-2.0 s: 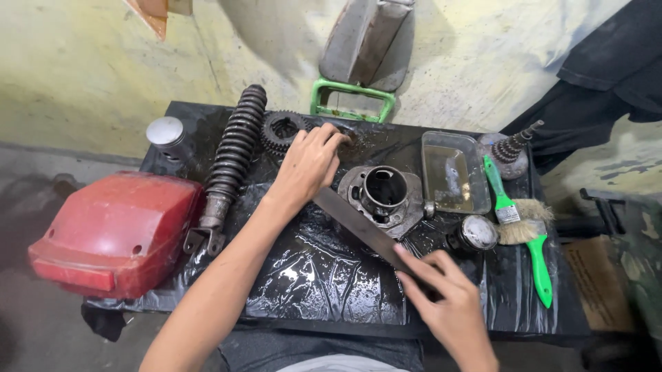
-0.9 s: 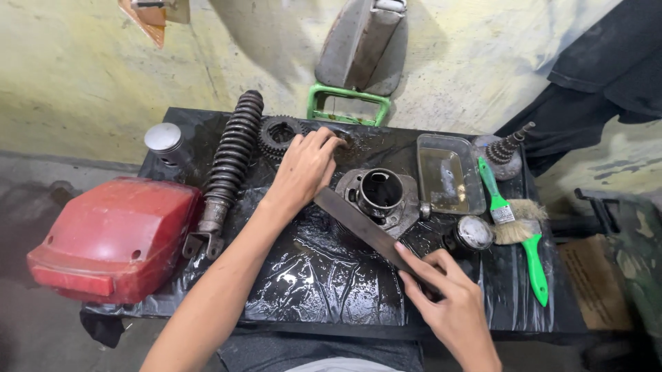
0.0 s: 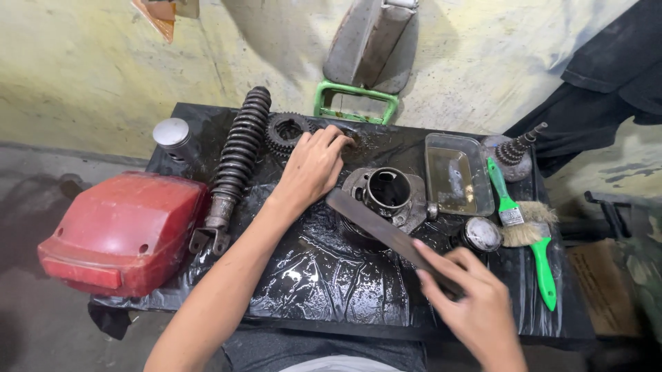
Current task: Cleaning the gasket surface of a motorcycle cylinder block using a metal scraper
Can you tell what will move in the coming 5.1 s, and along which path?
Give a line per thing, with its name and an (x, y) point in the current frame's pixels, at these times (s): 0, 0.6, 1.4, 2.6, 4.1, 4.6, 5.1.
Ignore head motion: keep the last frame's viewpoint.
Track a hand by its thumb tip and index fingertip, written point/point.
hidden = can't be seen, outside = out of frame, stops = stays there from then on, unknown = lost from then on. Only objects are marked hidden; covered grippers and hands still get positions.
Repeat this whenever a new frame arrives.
long flat metal scraper: (393, 241) (469, 230) (421, 211) (414, 221) (415, 234) (419, 215) (413, 229)
right hand: (419, 277)/(417, 242) (498, 290)/(500, 254) (410, 260)/(422, 222) (397, 272)/(413, 231) (398, 283)/(411, 238) (400, 269)/(414, 225) (392, 281)/(410, 234)

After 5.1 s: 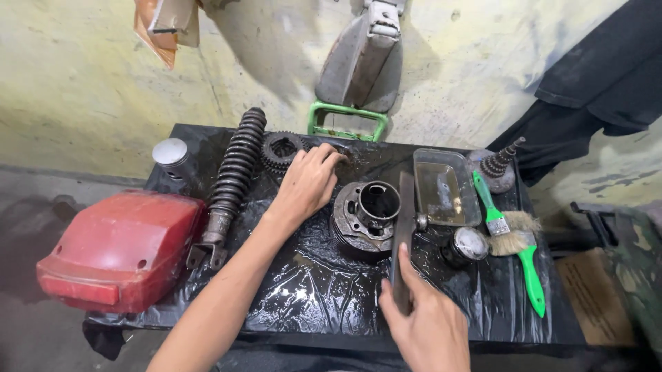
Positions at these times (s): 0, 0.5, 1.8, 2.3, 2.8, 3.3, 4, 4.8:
long flat metal scraper: (403, 241) (404, 257) (404, 250) (410, 215) (416, 220) (425, 250) (419, 237) (413, 222)
right hand: (385, 291)/(401, 245) (388, 302)/(400, 252) (375, 293)/(400, 250) (404, 259)/(409, 218) (429, 272)/(416, 223) (431, 305)/(424, 252) (425, 289)/(417, 239) (417, 272)/(410, 223)

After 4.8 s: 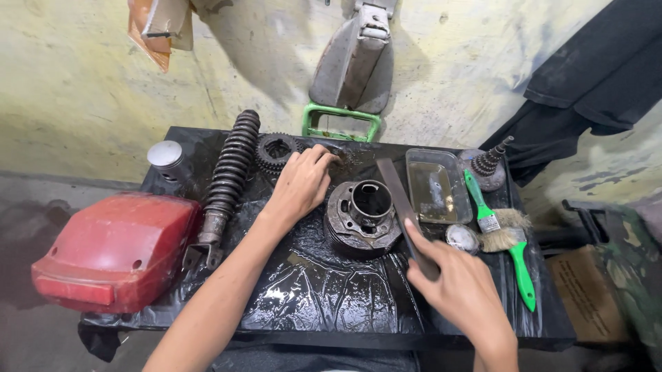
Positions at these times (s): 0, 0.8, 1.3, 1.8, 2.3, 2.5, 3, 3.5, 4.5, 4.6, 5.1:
long flat metal scraper: (408, 218) (408, 222) (401, 201) (415, 240) (400, 203) (408, 225) (403, 210) (411, 230) (410, 226) (404, 214) (411, 227)
right hand: (412, 266)/(405, 219) (413, 268)/(407, 221) (407, 248)/(401, 211) (416, 289)/(411, 238) (404, 244)/(398, 205) (412, 268)/(407, 223) (408, 252)/(402, 212) (413, 272)/(409, 229) (410, 267)/(408, 227) (405, 254)/(403, 218) (414, 270)/(410, 229)

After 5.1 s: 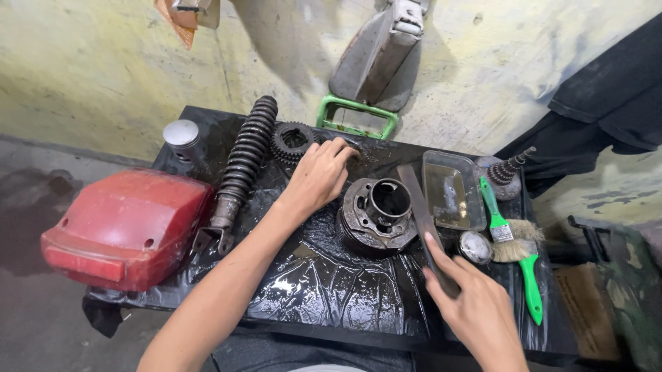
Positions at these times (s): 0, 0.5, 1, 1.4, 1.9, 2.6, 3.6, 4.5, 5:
long flat metal scraper: (427, 230) (416, 203) (429, 238) (416, 203) (426, 230) (434, 249) (437, 256) (431, 244) (416, 204)
right hand: (427, 275)/(426, 232) (417, 243)/(414, 209) (431, 283)/(429, 240) (418, 244)/(415, 209) (424, 274)/(426, 234) (434, 296)/(434, 251) (440, 305)/(438, 257) (432, 292)/(431, 246) (417, 246)/(415, 210)

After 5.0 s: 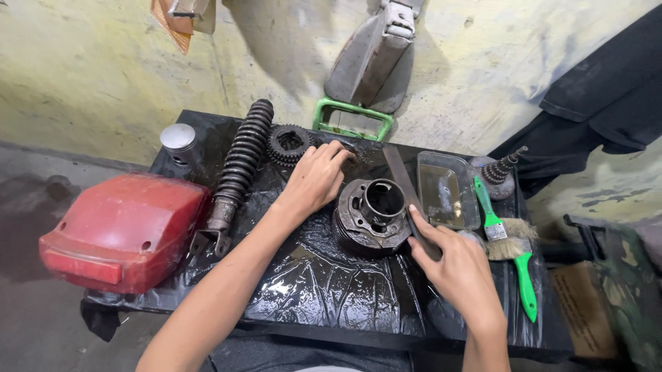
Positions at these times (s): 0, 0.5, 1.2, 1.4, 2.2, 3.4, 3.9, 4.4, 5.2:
long flat metal scraper: (412, 204) (431, 242) (435, 259) (431, 249) (434, 257) (416, 210) (433, 264) (417, 211) (403, 248)
right hand: (413, 245)/(411, 210) (431, 289)/(429, 243) (436, 307)/(435, 260) (432, 301)/(430, 252) (437, 308)/(434, 261) (418, 255)/(414, 214) (434, 315)/(434, 265) (403, 254)/(412, 215) (369, 285)/(399, 242)

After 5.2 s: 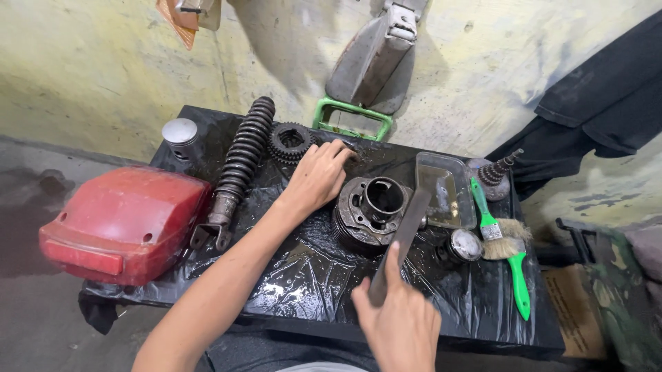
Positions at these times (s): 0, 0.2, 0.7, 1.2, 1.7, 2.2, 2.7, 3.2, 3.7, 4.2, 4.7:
long flat metal scraper: (399, 245) (402, 247) (400, 240) (412, 237) (422, 223) (417, 213) (421, 224) (425, 235) (423, 236) (422, 234) (414, 211)
right hand: (365, 281)/(395, 240) (368, 287)/(395, 241) (362, 275)/(395, 238) (394, 286)/(407, 234) (431, 279)/(419, 226) (427, 266)/(413, 216) (427, 274)/(416, 223) (430, 284)/(418, 229) (424, 283)/(415, 231) (424, 283)/(416, 227) (401, 255)/(409, 208)

